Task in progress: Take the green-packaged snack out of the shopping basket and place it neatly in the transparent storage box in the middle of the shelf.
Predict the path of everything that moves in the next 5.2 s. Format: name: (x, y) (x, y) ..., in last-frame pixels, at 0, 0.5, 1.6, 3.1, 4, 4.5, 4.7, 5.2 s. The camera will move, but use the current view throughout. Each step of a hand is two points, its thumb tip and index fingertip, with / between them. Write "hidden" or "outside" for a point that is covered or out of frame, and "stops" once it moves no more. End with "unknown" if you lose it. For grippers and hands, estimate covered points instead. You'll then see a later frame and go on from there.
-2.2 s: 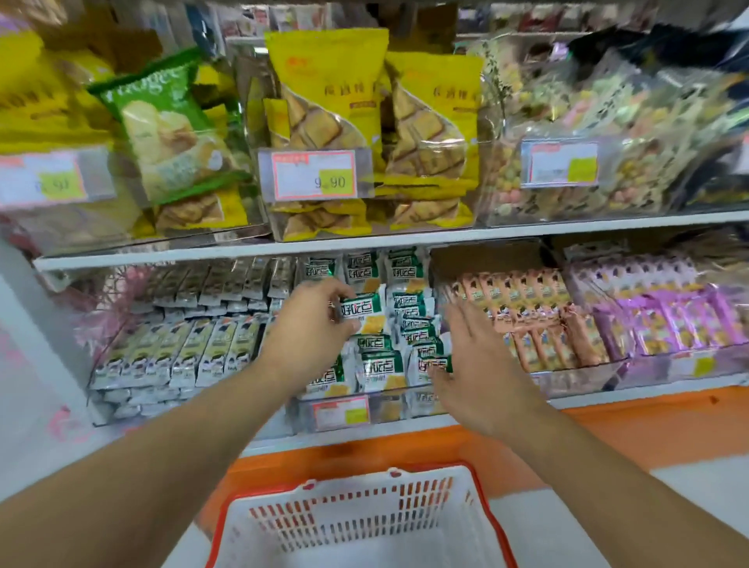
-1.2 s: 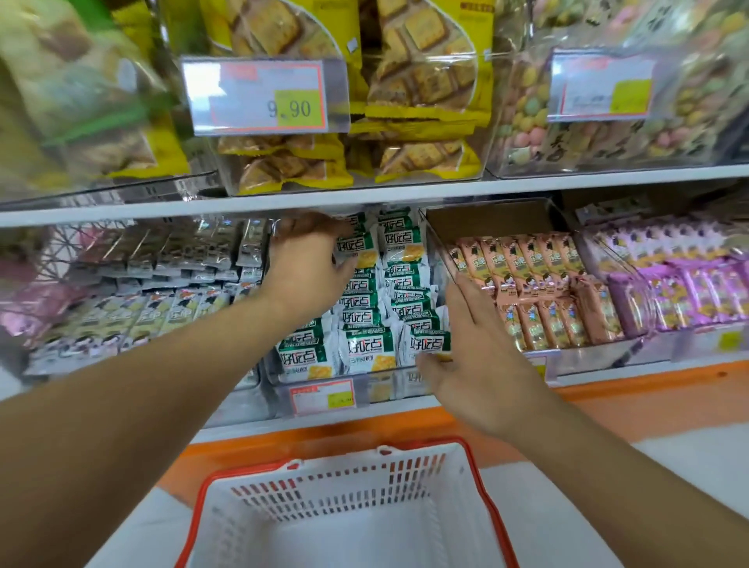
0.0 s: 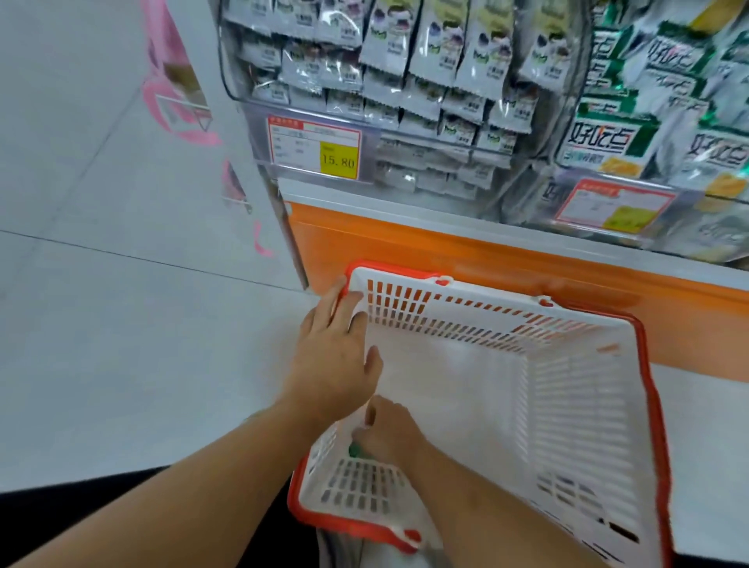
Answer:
green and white snack packet: (357, 449) (579, 382) outside outside stops
left hand: (381, 348)/(364, 314) (495, 324)/(500, 323) outside (745, 196)/(736, 116) (745, 61)/outside (692, 42)/outside (702, 32)/outside (676, 73)/outside
right hand: (356, 435)/(367, 427) (560, 392)/(528, 320) outside outside outside (740, 32)/outside (734, 39)/outside outside

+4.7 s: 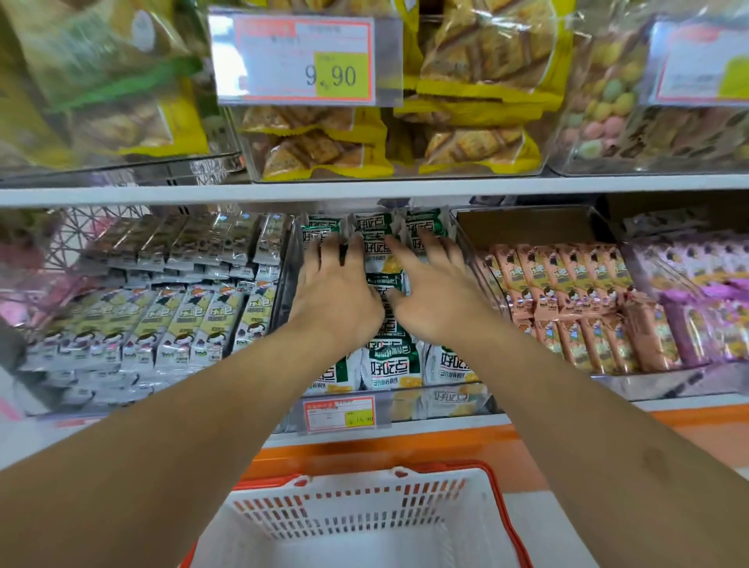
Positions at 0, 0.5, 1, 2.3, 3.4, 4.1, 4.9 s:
left hand: (371, 284)/(355, 230) (365, 309)/(349, 257) (373, 289)/(358, 237) (162, 366)/(158, 295) (176, 262)/(183, 229) (169, 266)/(176, 223) (192, 336)/(206, 334)
right hand: (389, 285)/(391, 228) (394, 283)/(394, 228) (396, 286)/(393, 229) (178, 390)/(207, 310) (219, 263)/(246, 218) (245, 267)/(241, 221) (235, 288)/(245, 284)

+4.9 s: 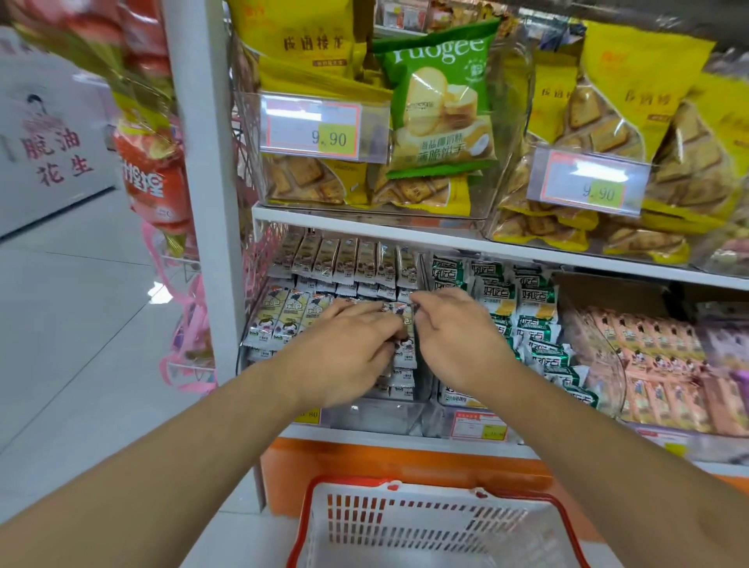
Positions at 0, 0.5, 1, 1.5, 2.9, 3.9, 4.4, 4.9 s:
left hand: (390, 342)/(396, 342) (398, 338)/(412, 334) (378, 341)/(384, 308) (376, 339)/(387, 306) (347, 302)/(354, 277) (335, 324)/(342, 303) (341, 344)/(347, 314) (351, 340)/(359, 311)
right hand: (420, 309)/(412, 307) (380, 245)/(392, 280) (388, 251)/(389, 279) (383, 247)/(397, 274) (416, 256)/(421, 263) (401, 310)/(403, 306) (381, 332)/(394, 317) (410, 327)/(410, 309)

